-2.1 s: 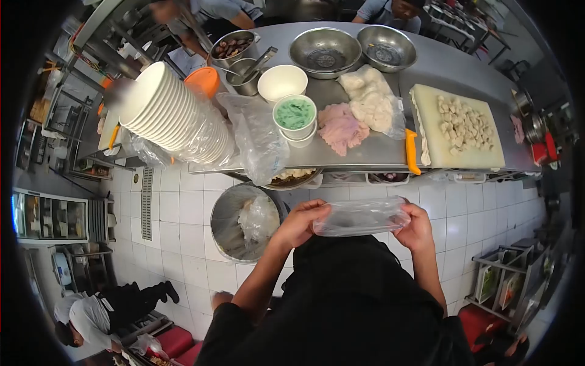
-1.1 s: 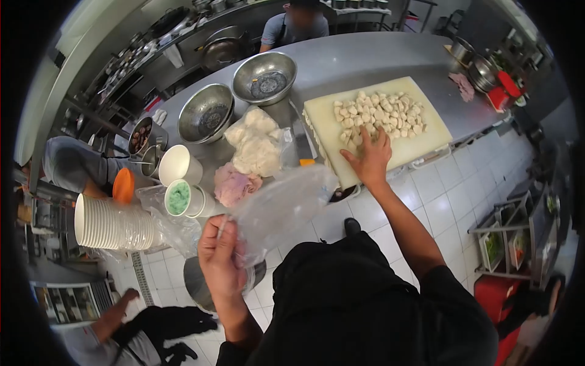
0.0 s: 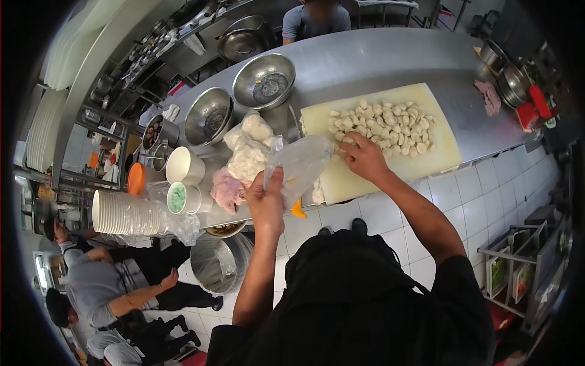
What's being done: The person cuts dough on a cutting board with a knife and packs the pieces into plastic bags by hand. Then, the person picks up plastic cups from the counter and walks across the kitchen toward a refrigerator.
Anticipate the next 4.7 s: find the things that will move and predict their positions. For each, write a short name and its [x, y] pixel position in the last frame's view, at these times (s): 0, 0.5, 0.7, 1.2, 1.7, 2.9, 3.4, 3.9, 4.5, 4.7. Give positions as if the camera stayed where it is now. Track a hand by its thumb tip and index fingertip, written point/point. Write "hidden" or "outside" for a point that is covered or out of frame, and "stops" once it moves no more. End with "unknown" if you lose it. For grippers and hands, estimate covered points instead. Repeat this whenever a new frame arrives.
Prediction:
clear plastic bag: [300, 167] [306, 152] [297, 143] [353, 63] [397, 60] [387, 70] stops
handful of dough pieces: [347, 146] [339, 159] [327, 158] hidden hidden hidden hidden hidden hidden hidden
handful of dough pieces: hidden hidden hidden hidden hidden [434, 103] [385, 74] hidden hidden hidden
handful of dough pieces: hidden hidden hidden hidden hidden hidden hidden hidden [415, 109] [416, 96]
left hand: [277, 170]/[284, 169] [292, 148]/[300, 143] [323, 151]/[328, 137] [341, 33]/[346, 35] [394, 42]/[393, 44] [377, 58]/[372, 62] [373, 55]/[371, 57] [372, 57]/[370, 60] [369, 52]/[367, 57] [370, 52]/[370, 56]
right hand: [351, 153]/[342, 147] [331, 146]/[323, 135] [313, 133]/[307, 133] [371, 45]/[371, 39] [419, 152]/[420, 113] [429, 102]/[427, 92] [390, 74]/[387, 69] [419, 138]/[412, 103] [413, 116]/[407, 107] [415, 103]/[411, 96]

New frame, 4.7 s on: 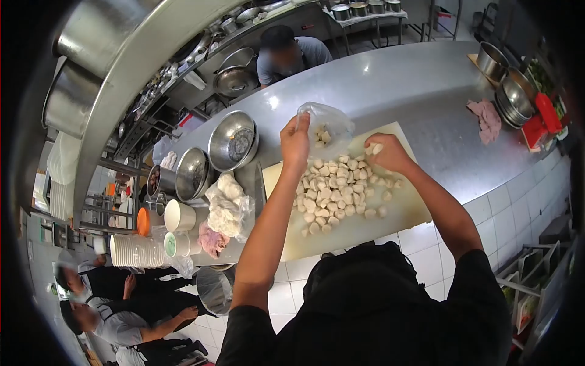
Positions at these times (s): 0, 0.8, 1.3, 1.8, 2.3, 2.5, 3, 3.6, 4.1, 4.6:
clear plastic bag: [326, 130] [311, 128] [316, 130] [317, 131] [315, 129] [313, 130] [304, 130] [303, 131] [302, 134] [304, 136]
handful of dough pieces: hidden hidden hidden hidden [344, 164] [350, 155] [307, 136] hidden hidden hidden
handful of dough pieces: hidden hidden hidden hidden hidden hidden hidden hidden [326, 180] [297, 136]
left hand: [305, 115]/[311, 116] [284, 117]/[291, 116] [291, 118]/[296, 117] [292, 122]/[298, 120] [288, 119]/[293, 117] [287, 119]/[292, 117] [281, 120]/[287, 118] [274, 120]/[281, 120] [274, 129]/[281, 128] [278, 130]/[284, 128]
right hand: [372, 158]/[368, 149] [358, 176]/[366, 135] [362, 204]/[352, 166] [355, 195]/[337, 172] [347, 177]/[338, 165] [349, 162]/[342, 153] [301, 128]/[309, 120] [335, 212]/[306, 184] [333, 189]/[320, 180] [299, 143]/[295, 132]

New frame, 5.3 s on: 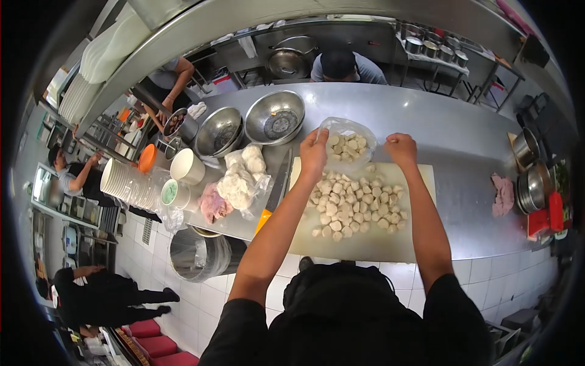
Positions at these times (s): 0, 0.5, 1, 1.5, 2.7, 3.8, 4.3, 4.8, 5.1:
handful of dough pieces: hidden hidden hidden hidden hidden [323, 195] [315, 179] [345, 137] [346, 147]
left hand: [325, 131]/[328, 132] [330, 125]/[334, 130] [338, 127]/[343, 132] [336, 128]/[342, 133] [329, 147]/[318, 139] [319, 188]/[314, 180] [301, 176]/[307, 170] [330, 129]/[339, 129] [329, 124]/[335, 128]
right hand: [384, 144]/[385, 141] [389, 215]/[410, 178] [373, 219]/[370, 189] [375, 205]/[372, 191] [365, 191]/[378, 168] [322, 198]/[317, 178] [315, 183]/[308, 174] [341, 141]/[339, 132] [345, 132]/[346, 128]

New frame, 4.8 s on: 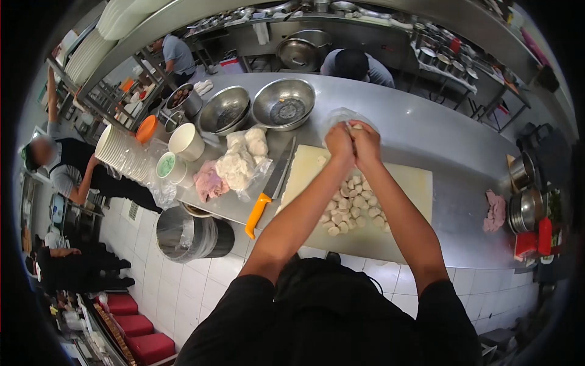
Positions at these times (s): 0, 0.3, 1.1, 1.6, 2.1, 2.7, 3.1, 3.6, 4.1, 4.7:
handful of dough pieces: hidden hidden [368, 205] [391, 195] [389, 165] [361, 136] hidden hidden hidden hidden
handful of dough pieces: hidden hidden hidden hidden hidden hidden hidden hidden [371, 207] [384, 195]
left hand: [341, 121]/[348, 122] [339, 116]/[343, 122] [365, 203]/[354, 180] [393, 184]/[395, 178] [394, 158]/[394, 155] [354, 123]/[351, 123] [324, 165]/[313, 152] [356, 198]/[344, 173] [371, 221]/[367, 192] [389, 198]/[386, 183]
right hand: [350, 134]/[349, 125] [354, 127]/[355, 123] [364, 225]/[379, 186] [388, 190]/[392, 179] [394, 165]/[395, 154] [369, 133]/[370, 126] [370, 169]/[381, 158] [365, 193]/[371, 171] [374, 194]/[382, 172] [395, 189]/[389, 184]

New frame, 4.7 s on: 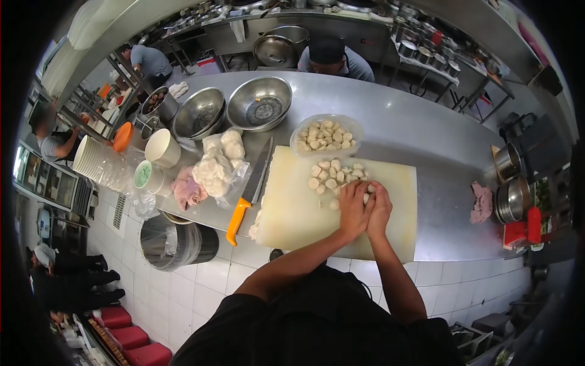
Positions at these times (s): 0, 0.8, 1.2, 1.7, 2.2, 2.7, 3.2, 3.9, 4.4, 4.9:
handful of dough pieces: [367, 195] [334, 132] [336, 136] hidden hidden hidden hidden hidden hidden hidden
stuck-together dough pieces: hidden hidden hidden hidden hidden [327, 177] [298, 183] [304, 203] [299, 201] [298, 201]
left hand: [372, 197]/[368, 182] [333, 125]/[334, 124] [329, 110]/[324, 118] [321, 178]/[313, 167] [329, 174]/[325, 163] [326, 182]/[323, 171] [293, 189]/[294, 179] [260, 205]/[258, 196] [192, 195]/[185, 187] [202, 182]/[192, 174]
right hand: [378, 188]/[372, 183] [339, 123]/[335, 119] [349, 116]/[346, 120] [340, 181]/[356, 162] [332, 185]/[336, 164] [331, 183]/[330, 168] [303, 190]/[304, 176] [305, 203]/[304, 195] [297, 203]/[299, 193] [248, 233]/[250, 224]

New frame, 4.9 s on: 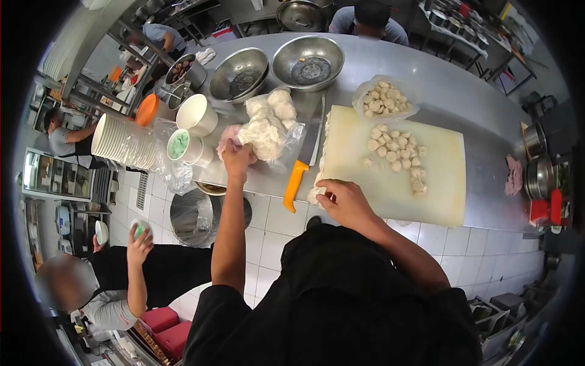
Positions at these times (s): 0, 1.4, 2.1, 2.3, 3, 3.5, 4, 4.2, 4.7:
orange-handled knife: [305, 154] [305, 154] [307, 152] [321, 160] [461, 188] [470, 182] stops
stuck-together dough pieces: [367, 163] [367, 163] [367, 163] [367, 163] [369, 164] [406, 174] [395, 120] hidden hidden
left hand: [251, 146]/[237, 138] [263, 193]/[258, 188] [265, 187]/[264, 185] [283, 187]/[280, 183] [373, 170]/[375, 158] [400, 174]/[400, 166] [389, 128]/[387, 116] [396, 103]/[391, 90] [407, 148]/[401, 131]
right hand: [321, 197]/[321, 187] [294, 198]/[300, 185] [298, 176]/[314, 160] [318, 185]/[331, 168] [452, 208]/[462, 195] [404, 182]/[400, 167] [408, 114]/[405, 110] [417, 103]/[422, 99] [401, 190]/[434, 157]

